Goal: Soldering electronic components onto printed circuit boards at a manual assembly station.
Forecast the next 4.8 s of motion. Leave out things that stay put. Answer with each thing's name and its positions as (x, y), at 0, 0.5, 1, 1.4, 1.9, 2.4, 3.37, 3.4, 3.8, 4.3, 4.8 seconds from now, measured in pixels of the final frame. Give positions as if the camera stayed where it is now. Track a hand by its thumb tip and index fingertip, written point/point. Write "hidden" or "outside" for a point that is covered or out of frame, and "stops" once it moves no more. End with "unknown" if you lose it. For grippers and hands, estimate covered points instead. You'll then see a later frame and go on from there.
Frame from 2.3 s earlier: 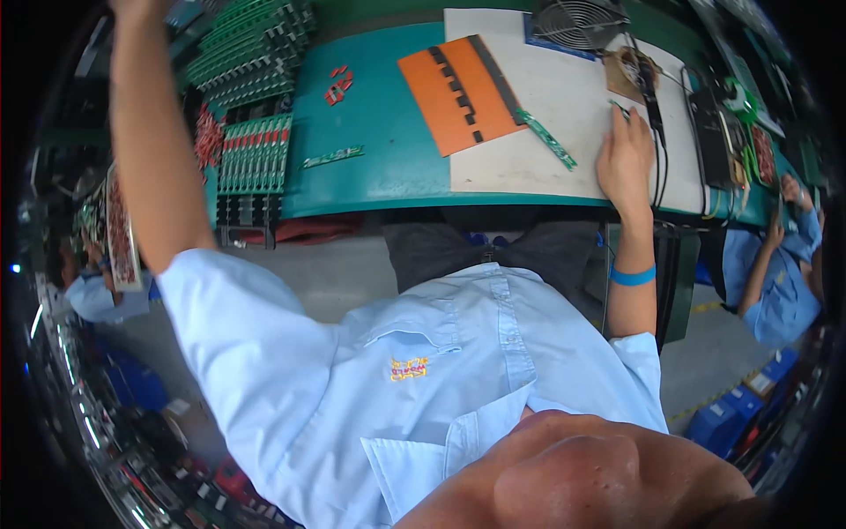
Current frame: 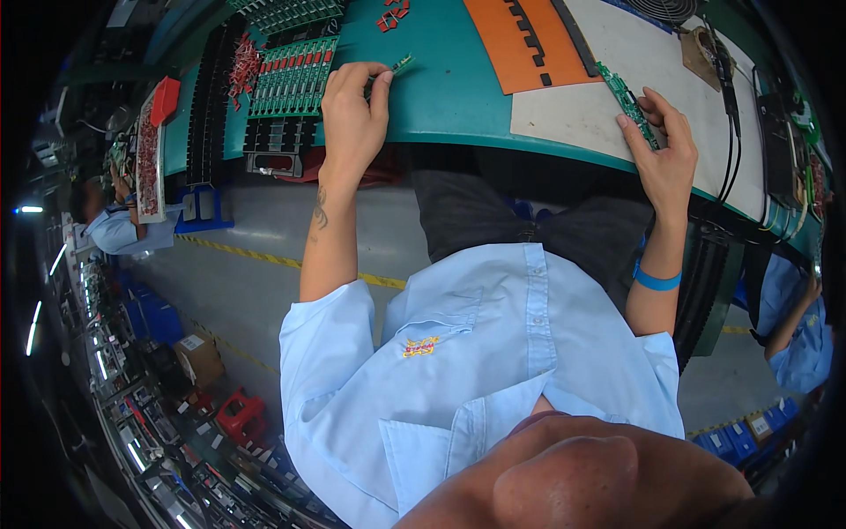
narrow green circuit board: (389, 74) (293, 69) (296, 80) stops
narrow green circuit board: hidden (626, 108) (632, 107) (608, 105) (587, 100) (599, 102) (594, 102) (594, 100) (578, 103) (569, 106) (560, 96)
narrow green circuit board: hidden (632, 105) (643, 108) (621, 106) (604, 82) (624, 96) stops
small red capacitor: hidden hidden hidden hidden (396, 7) (592, 167) (665, 138) (665, 138) (662, 136) (658, 139) (609, 144)
left hand: (387, 80)/(389, 73) (287, 81)/(280, 77) (395, 31)/(380, 17) (394, 28)/(387, 22) (392, 13)/(390, 6) (582, 174)/(589, 159) (572, 103)/(590, 89) (571, 104)/(588, 91) (559, 111)/(567, 100) (561, 116)/(556, 91) (551, 106)/(541, 81)

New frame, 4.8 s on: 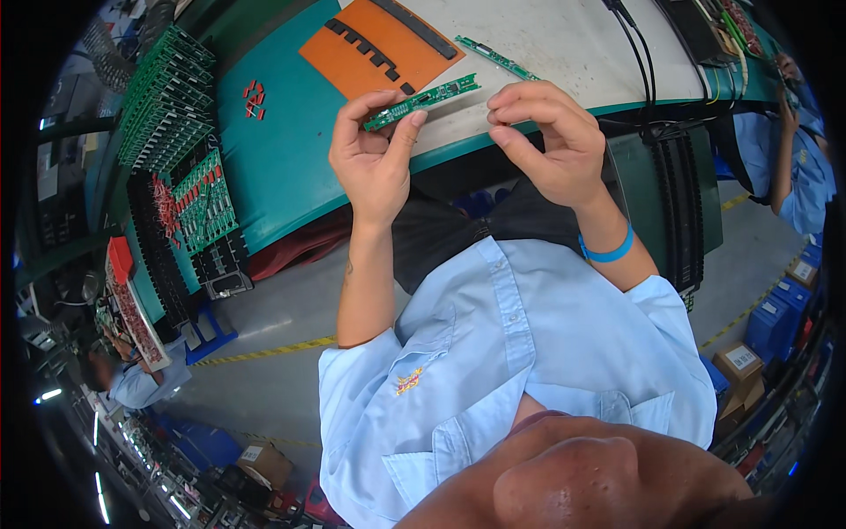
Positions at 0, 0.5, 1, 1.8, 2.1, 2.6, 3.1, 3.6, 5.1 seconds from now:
narrow green circuit board: (420, 102) (425, 109) (427, 107) (432, 110) (434, 111) (436, 112) (438, 114) (443, 115) (439, 134)
small red capacitor: (493, 120) (490, 98) (480, 96) (479, 93) (474, 93) (463, 91) (454, 99) (465, 103) (456, 124)
left hand: (419, 115)/(397, 98) (413, 115)/(397, 106) (426, 120)/(404, 111) (437, 126)/(412, 117) (442, 130)/(419, 122) unknown
right hand: (505, 127)/(505, 111) (482, 113)/(488, 92) (475, 108)/(484, 90) (472, 109)/(483, 88) (467, 107)/(477, 89) (461, 105)/(468, 92) (466, 111)/(461, 98) (480, 104)/(477, 74) (475, 130)/(465, 110)

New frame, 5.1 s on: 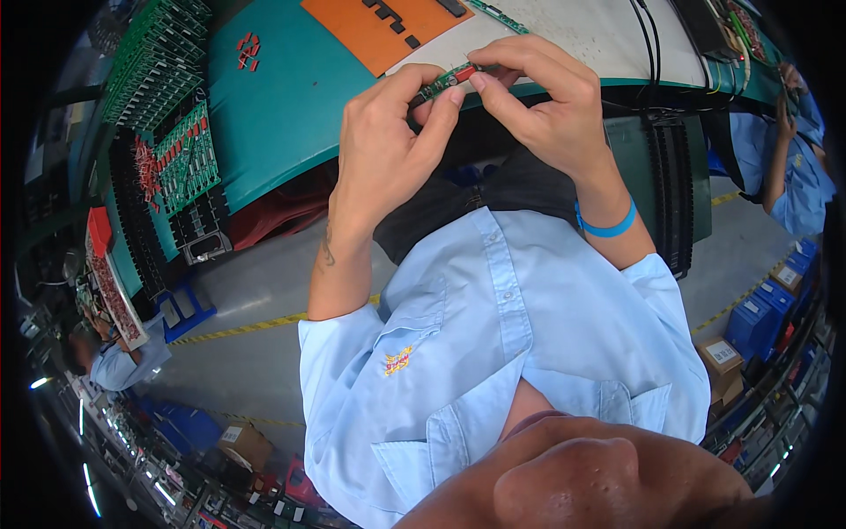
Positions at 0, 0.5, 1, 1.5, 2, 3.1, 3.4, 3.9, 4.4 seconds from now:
narrow green circuit board: (447, 82) (457, 85) (458, 85) (461, 98) (446, 168) (430, 137) (411, 108) (420, 95) (422, 95)
small red capacitor: (464, 74) (473, 75) (476, 74) (478, 90) hidden hidden hidden hidden hidden
black soldering iron with solder feeder: hidden hidden hidden hidden hidden outside outside (606, 81) (554, 118)
left hand: (456, 97)/(443, 91) (460, 100)/(453, 90) (460, 100)/(455, 89) (448, 107)/(454, 104) (451, 146)/(466, 142) (425, 130)/(435, 114) (403, 101)/(414, 83) (408, 82)/(419, 70) (414, 82)/(420, 70)
right hand: (483, 82)/(475, 61) (487, 85)/(482, 63) (486, 84)/(483, 60) (488, 99)/(490, 77) (487, 151)/(494, 140) outside outside (606, 117)/(644, 73) (552, 157)/(561, 111)

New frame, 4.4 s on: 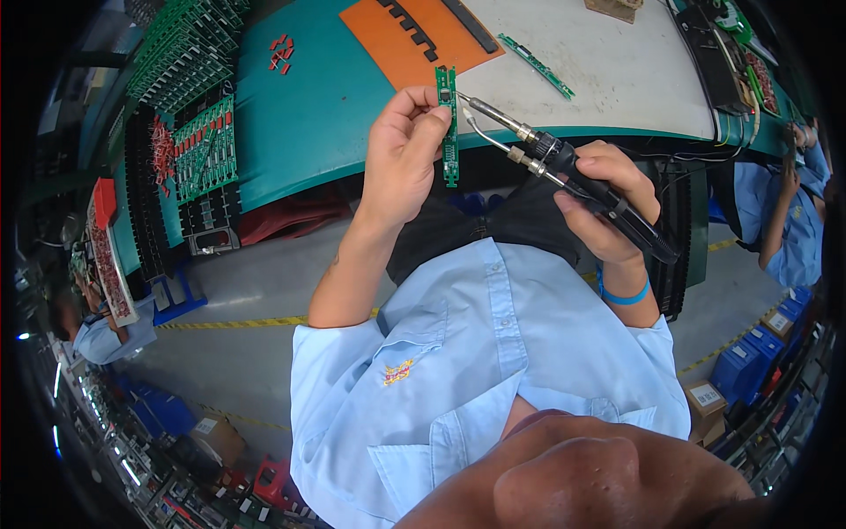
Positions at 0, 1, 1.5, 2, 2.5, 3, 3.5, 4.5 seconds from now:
narrow green circuit board: (448, 127) (443, 122) (444, 121) (438, 122) (404, 98) (406, 102) (453, 82) (521, 30)
narrow green circuit board: (535, 66) (535, 66) (535, 66) (535, 66) (535, 66) (535, 66) (570, 41) (537, 88)
black soldering iron with solder feeder: (568, 165) (572, 169) (562, 172) (608, 110) (675, 33) (656, 56) stops
left hand: (442, 113)/(449, 102) (434, 109)/(443, 97) (435, 108)/(441, 98) (427, 106)/(433, 95) (395, 87)/(399, 78) (395, 90)/(399, 80) (454, 68)/(448, 60) (291, 72)/(282, 67)
right hand: (562, 201)/(577, 160) (564, 203)/(582, 162) (555, 205)/(567, 166) (594, 127)/(615, 93) (676, 27)/(672, 22) (618, 28)/(603, 15) (568, 59)/(572, 38) (542, 92)/(545, 71)

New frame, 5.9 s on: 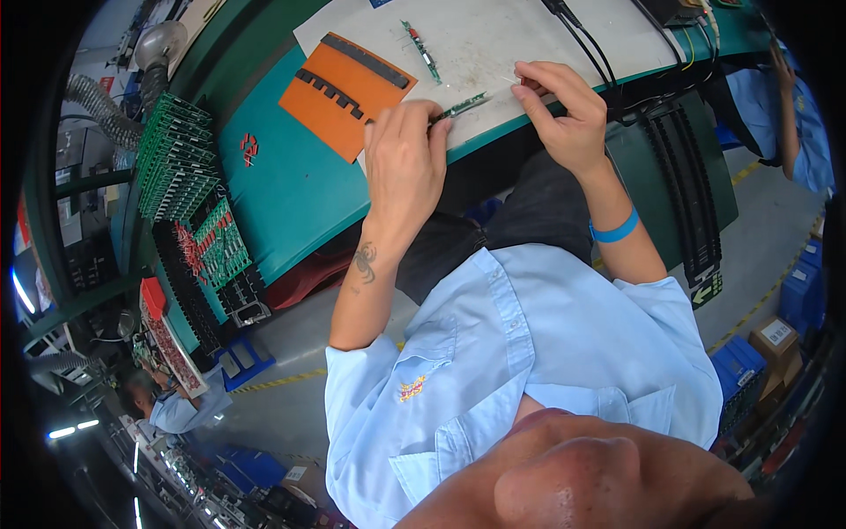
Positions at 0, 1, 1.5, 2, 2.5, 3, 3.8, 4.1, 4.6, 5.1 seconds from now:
narrow green circuit board: (447, 114) (437, 155) (440, 158) (443, 162) (447, 170) (444, 166) (453, 239) (451, 229) (394, 188) (376, 150)
small red capacitor: (524, 82) (487, 122) (466, 146) (464, 147) (462, 148) (449, 153) hidden hidden hidden hidden
black soldering iron with solder feeder: (555, 7) (555, 7) (555, 7) (555, 7) (555, 7) (555, 7) (555, 7) (555, 7) (555, 7) (584, 13)
left hand: (445, 121)/(435, 109) (447, 172)/(427, 161) (448, 174)/(427, 162) (452, 178)/(433, 167) (457, 189)/(441, 176) (449, 189)/(437, 173) (453, 223)/(465, 216) (442, 222)/(454, 213) (393, 185)/(395, 169) (371, 136)/(377, 132)

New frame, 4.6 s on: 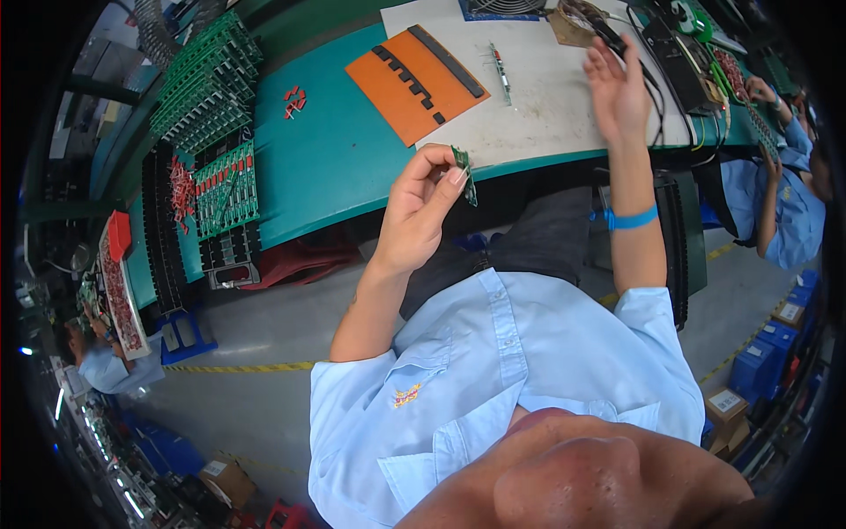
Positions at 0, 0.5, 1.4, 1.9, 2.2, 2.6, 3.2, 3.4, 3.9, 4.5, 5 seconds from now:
narrow green circuit board: (464, 176) (448, 139) (449, 152) (449, 153) (448, 151) (447, 152) (437, 154) (437, 155) (444, 153) stops
black soldering iron with solder feeder: (605, 33) (645, 90) (528, 165) (529, 164) (532, 171) (528, 173) (634, 80) (639, 76) (553, 162) (539, 171) (546, 164)
left hand: (458, 175)/(463, 161) (441, 127)/(446, 126) (443, 136)/(447, 134) (444, 137)/(446, 134) (441, 135)/(444, 134) (440, 134)/(443, 133) (427, 134)/(430, 132) (425, 137)/(426, 134) (435, 138)/(439, 135) stops
right hand: (637, 57)/(619, 41) (649, 118)/(669, 95) (537, 200)/(534, 156) (535, 198)/(534, 154) (539, 205)/(537, 162) (534, 207)/(531, 164) (604, 86)/(620, 56) (618, 68)/(622, 49) (555, 207)/(552, 167) (540, 210)/(536, 172) (543, 207)/(541, 168)

